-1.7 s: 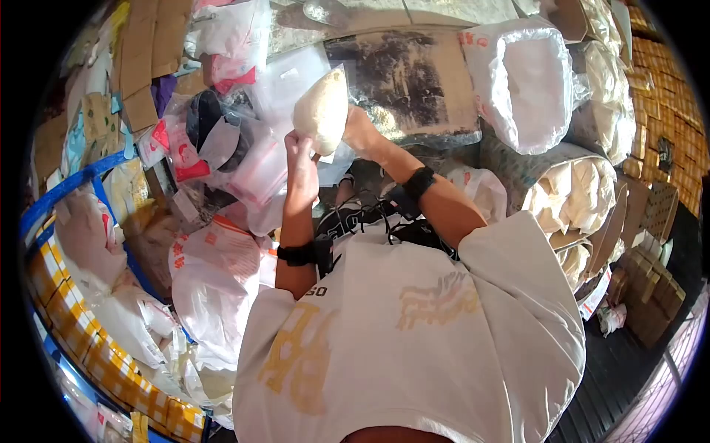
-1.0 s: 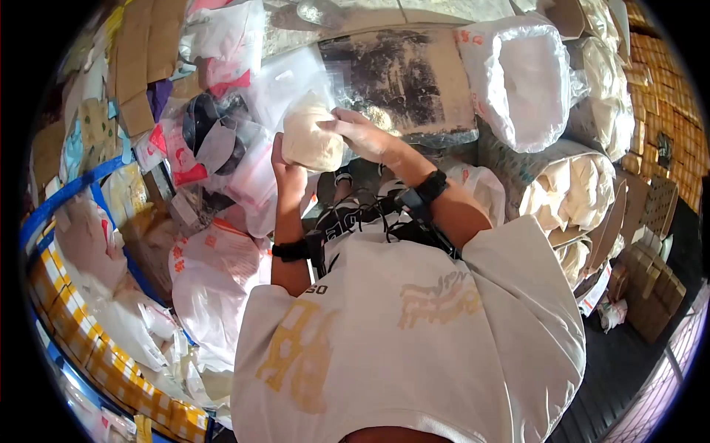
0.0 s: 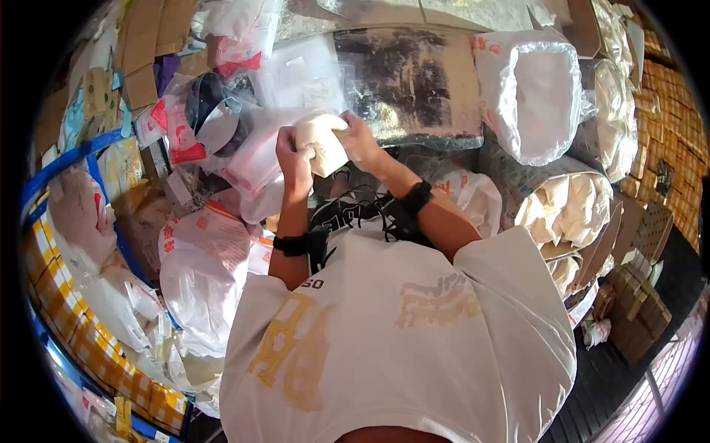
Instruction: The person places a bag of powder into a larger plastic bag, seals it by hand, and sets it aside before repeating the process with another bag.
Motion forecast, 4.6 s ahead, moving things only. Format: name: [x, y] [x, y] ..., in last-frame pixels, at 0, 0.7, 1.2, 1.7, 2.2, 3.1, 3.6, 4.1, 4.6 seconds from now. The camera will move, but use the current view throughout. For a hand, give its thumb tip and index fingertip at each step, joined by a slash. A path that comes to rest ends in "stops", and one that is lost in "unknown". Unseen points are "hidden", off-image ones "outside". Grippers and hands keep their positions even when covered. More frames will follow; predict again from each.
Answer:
bag of cream powder: [323, 142] [322, 147] [327, 144] [315, 136] [306, 129] [296, 115] [309, 119] [312, 115] [303, 109]
clear zip bag: [323, 138] [320, 141] [327, 140] [315, 134] [306, 127] [295, 114] [308, 120] [311, 116] [301, 108]
left hand: [311, 149]/[302, 135] [298, 152]/[295, 151] [312, 152]/[305, 149] [303, 145]/[296, 141] [290, 135]/[285, 129] [272, 121]/[270, 125] [290, 126]/[281, 123] [301, 124]/[293, 128] [283, 118]/[283, 122]
right hand: [325, 130]/[329, 122] [333, 145]/[325, 133] [329, 128]/[340, 128] [328, 124]/[331, 116] [312, 114]/[314, 109] [311, 106]/[313, 101] [315, 120]/[321, 120] [328, 105]/[325, 103] [317, 94]/[317, 91]

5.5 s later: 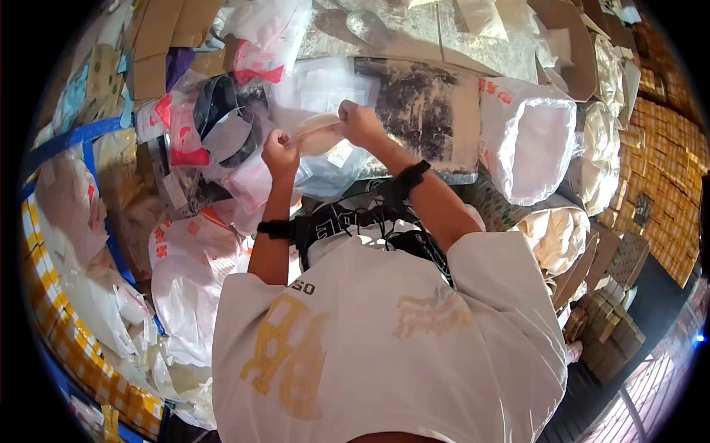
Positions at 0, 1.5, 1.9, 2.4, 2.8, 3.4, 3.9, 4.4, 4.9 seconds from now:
clear zip bag: [316, 132] [320, 132] [321, 131] [322, 129] stops
left hand: [290, 140]/[287, 140] [299, 152]/[292, 150] [302, 138]/[285, 145] [302, 131]/[294, 135] [331, 122]/[321, 118] [324, 113]/[311, 120] [327, 111]/[320, 115] [335, 105]/[331, 108] [331, 105]/[326, 109]
right hand: [339, 121]/[346, 118] [348, 124]/[344, 118] [344, 111]/[343, 110] [337, 118]/[332, 117] [335, 110]/[330, 112] [339, 105]/[331, 110] [346, 102]/[338, 108] [341, 100]/[336, 107] [340, 100]/[335, 103]

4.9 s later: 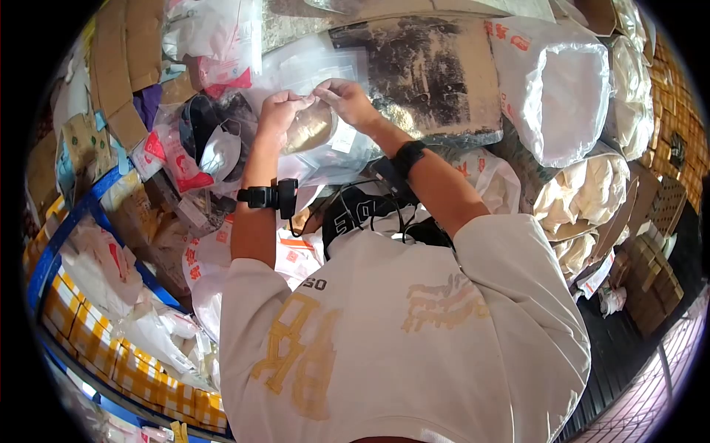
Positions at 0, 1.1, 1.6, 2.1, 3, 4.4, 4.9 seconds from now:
bag of cream powder: [308, 127] [306, 126] [306, 123] [303, 122] [293, 125] [429, 198] [588, 201]
clear zip bag: [308, 122] [306, 120] [304, 118] [300, 118] [290, 120] [434, 188] [591, 198]
left hand: [310, 98]/[305, 103] [302, 102]/[298, 102] [297, 106]/[296, 101] [285, 114]/[282, 117] [269, 130]/[270, 125] [413, 232]/[413, 196] [562, 218]/[565, 197]
right hand: [316, 91]/[313, 95] [310, 95]/[310, 99] [305, 97]/[304, 103] [304, 89]/[306, 101] [305, 100]/[299, 95] [442, 213]/[425, 184] [582, 217]/[584, 201]

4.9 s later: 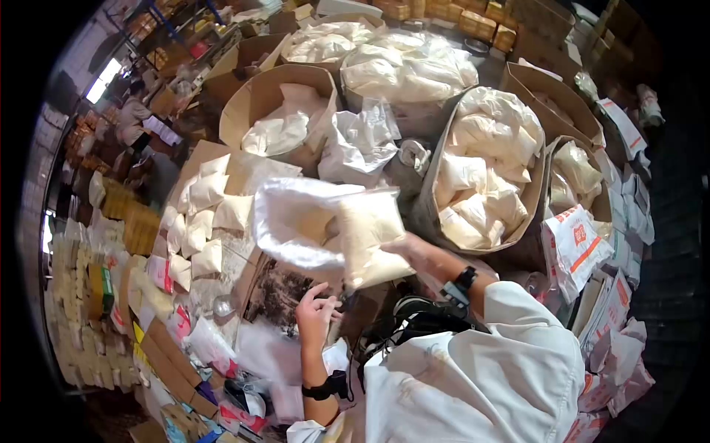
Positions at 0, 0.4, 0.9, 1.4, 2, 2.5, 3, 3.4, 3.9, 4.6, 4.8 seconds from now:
bag of cream powder: [372, 240] [409, 151] hidden hidden hidden hidden hidden hidden hidden hidden hidden
clear zip bag: [371, 235] [409, 149] hidden hidden hidden hidden hidden hidden hidden hidden hidden
clear zip bag: hidden hidden hidden hidden hidden hidden hidden hidden hidden [282, 387] [266, 378]
left hand: [333, 299]/[326, 287] [306, 308]/[305, 305] [300, 340]/[301, 337] [286, 356]/[287, 350] [308, 410]/[314, 415] [296, 419]/[300, 419] [301, 407]/[301, 409] [308, 404]/[310, 405] [303, 405]/[303, 405] [299, 409]/[300, 411] [300, 410]/[302, 411]
right hand: [386, 252]/[375, 243] [419, 147]/[413, 148] [329, 91]/[326, 96] [354, 174]/[340, 175] [263, 369]/[263, 363] [303, 377]/[288, 375] [275, 375]/[268, 374] [275, 376]/[273, 378] [281, 386]/[284, 384] [276, 380]/[281, 376] [252, 365]/[257, 365]

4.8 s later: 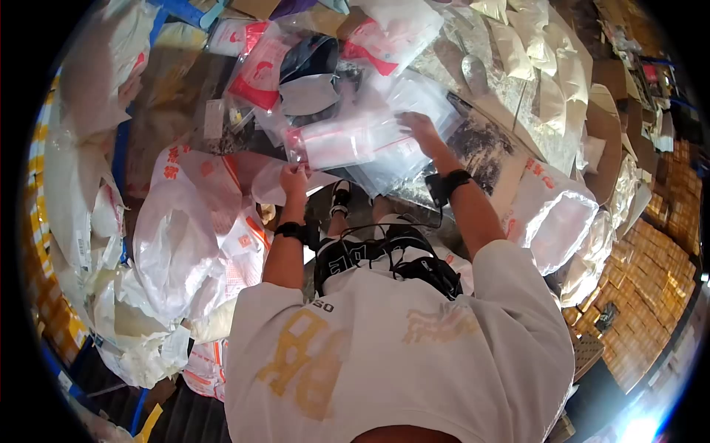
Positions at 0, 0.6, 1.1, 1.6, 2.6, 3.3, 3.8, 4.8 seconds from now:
clear zip bag: [377, 131] [408, 163] [422, 209] [420, 230] [514, 271] [519, 255] [516, 242] [454, 220]
left hand: [302, 163]/[300, 166] [394, 195]/[393, 161] [412, 197]/[423, 181] [401, 236]/[414, 219] [498, 273]/[501, 258] [495, 268]/[500, 258] [486, 260]/[492, 249] [437, 234]/[429, 233]
right hand: [404, 115]/[397, 117] [436, 140]/[433, 152] [413, 207]/[416, 199] [416, 240]/[411, 235] [508, 274]/[501, 271] [504, 268]/[502, 261] [501, 263]/[500, 257] [443, 237]/[442, 236]

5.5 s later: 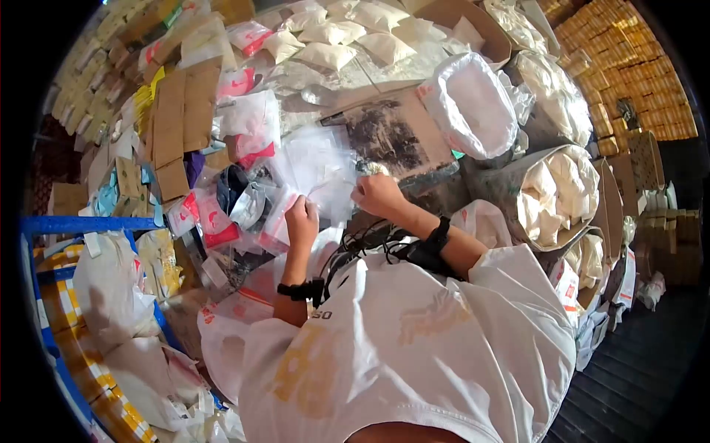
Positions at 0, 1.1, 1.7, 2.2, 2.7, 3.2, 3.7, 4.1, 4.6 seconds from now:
clear zip bag: [331, 197] [307, 193] [304, 179] [315, 195] [315, 183] [291, 186] [295, 143] [290, 149] [307, 153]
bag of cream powder: [377, 16] [377, 16] [377, 16] [333, 31] [331, 31] [365, 22] [359, 148] [322, 178] [338, 185]
left hand: [309, 200]/[307, 208] [290, 212]/[283, 199] [294, 202]/[286, 200] [306, 214]/[298, 215] [307, 201]/[301, 202] [276, 199]/[275, 199] [278, 147]/[279, 153] [284, 167]/[291, 162] [311, 167]/[326, 153]
right hand: [353, 192]/[366, 194] [339, 178]/[333, 169] [366, 24]/[380, 12] [352, 26]/[356, 8] [352, 18]/[351, 13] [379, 2]/outside [347, 86]/[334, 93] [312, 131]/[301, 145] [322, 140]/[314, 140]

